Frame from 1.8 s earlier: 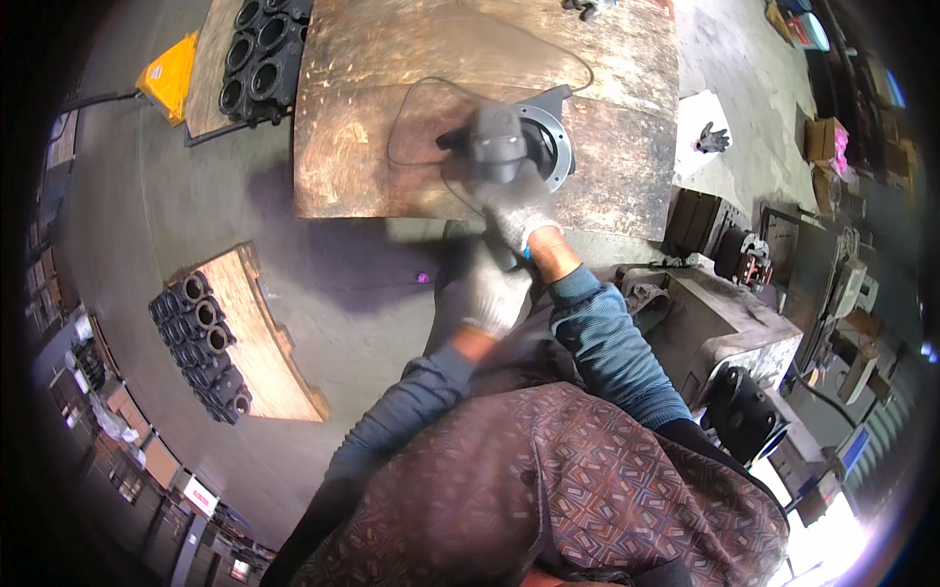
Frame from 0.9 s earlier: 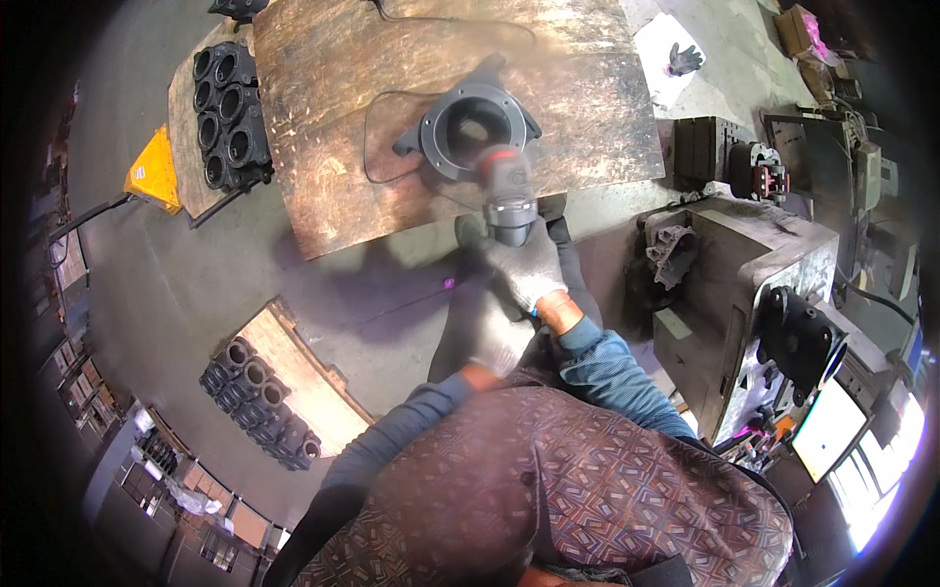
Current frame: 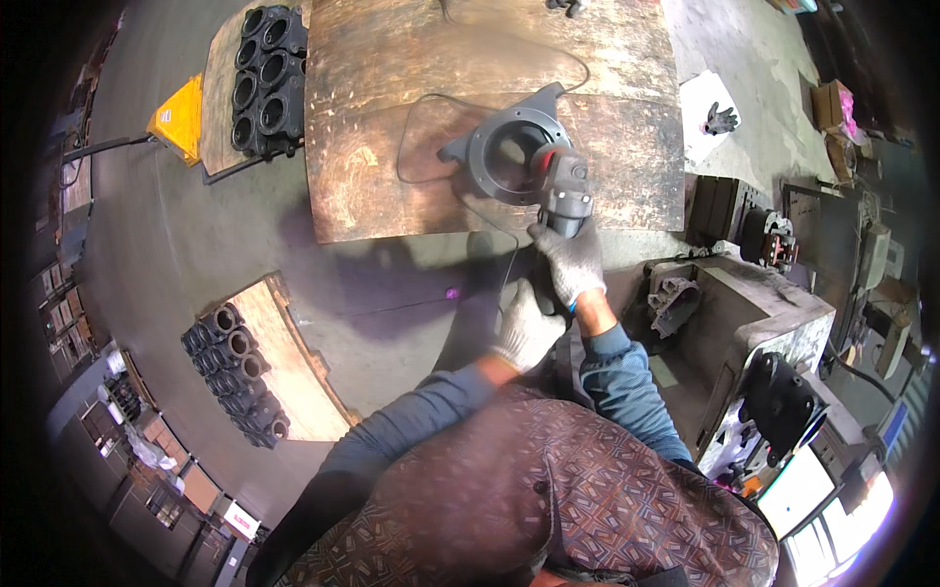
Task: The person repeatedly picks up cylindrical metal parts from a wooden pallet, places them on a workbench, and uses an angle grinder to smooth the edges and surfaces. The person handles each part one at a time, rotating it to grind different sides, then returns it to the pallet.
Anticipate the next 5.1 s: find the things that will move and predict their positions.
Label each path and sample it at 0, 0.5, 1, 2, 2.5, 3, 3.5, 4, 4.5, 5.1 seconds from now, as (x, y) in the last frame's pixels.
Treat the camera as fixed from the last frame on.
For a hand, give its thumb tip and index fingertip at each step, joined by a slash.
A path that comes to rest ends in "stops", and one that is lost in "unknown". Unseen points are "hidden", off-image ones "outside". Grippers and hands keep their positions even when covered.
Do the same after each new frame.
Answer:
angle grinder with red wire cup brush: (561, 217) (515, 161) (510, 256) (660, 165) (641, 165) (625, 167) stops
dark cylindrical flanged metal housing: (511, 150) (511, 150) (511, 150) (511, 150) (524, 147) (510, 156) (485, 184) (456, 205) (516, 180) (525, 181)
left hand: (560, 316)/(529, 274) (545, 251)/(516, 224) (532, 346)/(518, 317) (662, 234)/(634, 193) (508, 164)/(503, 159) (494, 146)/(498, 146) (455, 197)/(450, 201) (417, 229)/(416, 212) (466, 171)/(480, 174) (478, 185)/(488, 169)
right hand: (535, 229)/(552, 219) (489, 174)/(509, 166) (486, 273)/(517, 256) (649, 169)/(638, 172) (643, 166)/(626, 167) (623, 182)/(634, 195) (584, 159)/(581, 159) (513, 170)/(513, 184) (592, 183)/(595, 186) (605, 176)/(599, 178)

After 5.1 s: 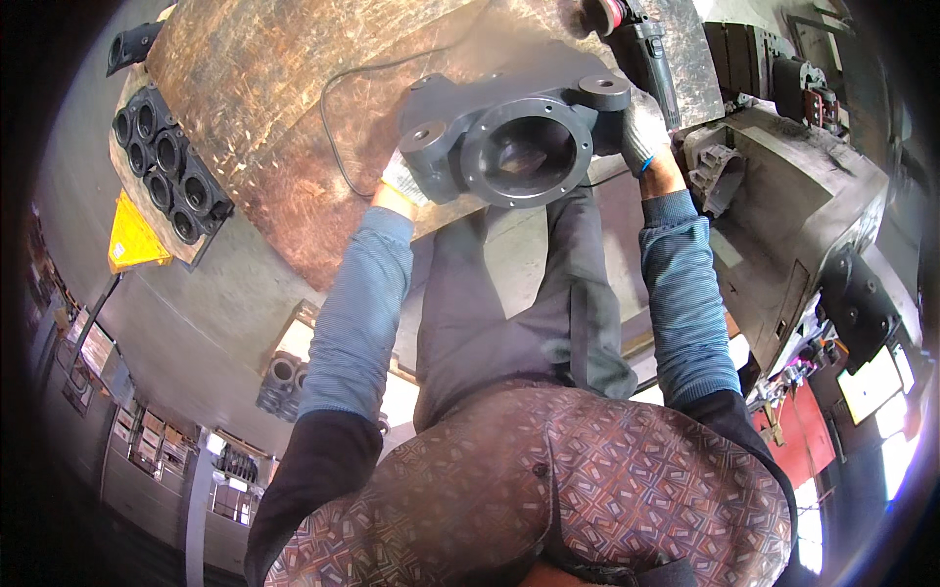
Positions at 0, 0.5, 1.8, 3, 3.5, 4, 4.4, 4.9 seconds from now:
angle grinder with red wire cup brush: (642, 56) (639, 58) (541, 345) (525, 220) (541, 203) (529, 192) (509, 184) (502, 189)
left hand: (455, 155)/(457, 128) (364, 166)/(372, 155) (485, 405)/(479, 345) (474, 293)/(470, 236) (490, 278)/(492, 225) (490, 278)/(490, 226) (475, 278)/(478, 235) (473, 281)/(473, 237)
right hand: (618, 84)/(607, 83) (650, 70)/(678, 61) (542, 347)/(536, 326) (497, 229)/(511, 224) (514, 208)/(534, 199) (493, 208)/(534, 199) (474, 204)/(518, 202) (460, 220)/(505, 208)

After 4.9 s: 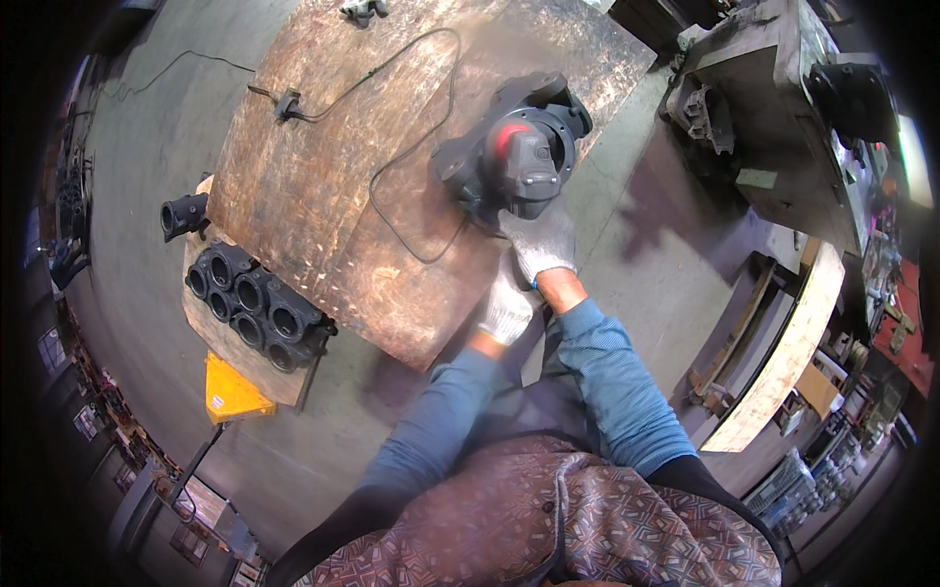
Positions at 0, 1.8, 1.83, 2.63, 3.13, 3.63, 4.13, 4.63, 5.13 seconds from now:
angle grinder with red wire cup brush: (529, 194) (529, 202) (530, 200) (543, 252) (603, 250) (597, 214) (535, 366) (364, 419) (322, 263)
left hand: (545, 281)/(528, 247) (548, 280)/(530, 247) (548, 279)/(531, 246) (521, 316)/(510, 292) (568, 317)/(548, 274) (570, 288)/(548, 248) (540, 367)/(524, 342) (434, 383)/(458, 362) (387, 265)/(379, 274)
right hand: (502, 216)/(536, 202) (505, 219)/(537, 202) (505, 216)/(538, 199) (506, 262)/(530, 240) (557, 249)/(583, 238) (550, 221)/(570, 210) (511, 306)/(524, 283) (388, 337)/(396, 314) (643, 328)/(641, 324)

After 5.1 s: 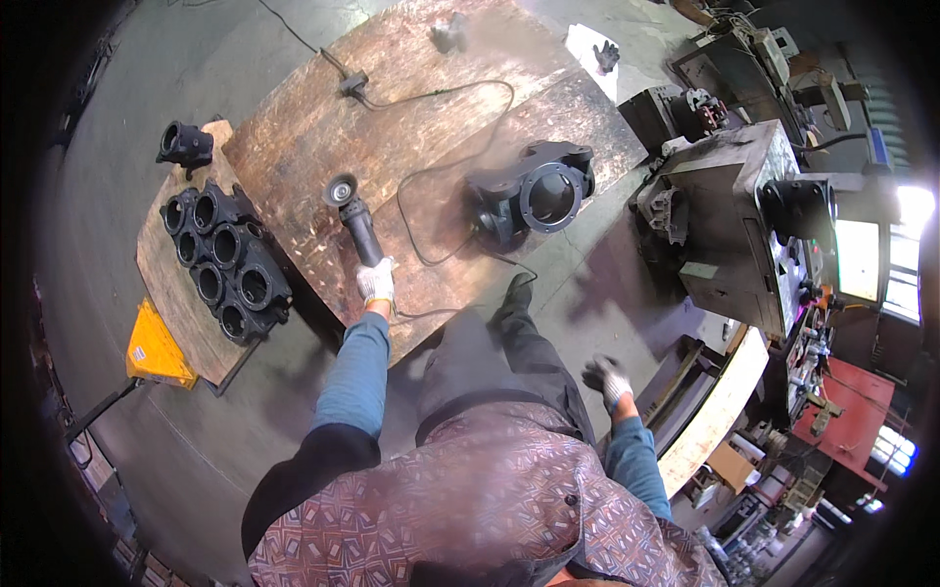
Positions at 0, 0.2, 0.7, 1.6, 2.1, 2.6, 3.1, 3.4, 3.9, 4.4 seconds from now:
angle grinder with red wire cup brush: (357, 225) (358, 222) (368, 229) (405, 235) (405, 235) (362, 241) stops
left hand: (389, 257)/(376, 264) (391, 252)/(371, 259) (389, 258)/(377, 274) (469, 348)/(446, 354) (426, 279)/(395, 287) (383, 269)/(371, 270) (395, 259)/(381, 273) (405, 190)/(390, 190) (440, 196)/(436, 182) (457, 210)/(454, 190)
right hand: (596, 356)/(593, 356) (616, 396)/(609, 403) (621, 371)/(616, 372) (653, 373)/(646, 374) (663, 371)/(657, 373) (655, 356)/(655, 356) (636, 333)/(637, 332) (635, 335)/(635, 334) (522, 240)/(514, 228) (468, 184)/(451, 194)

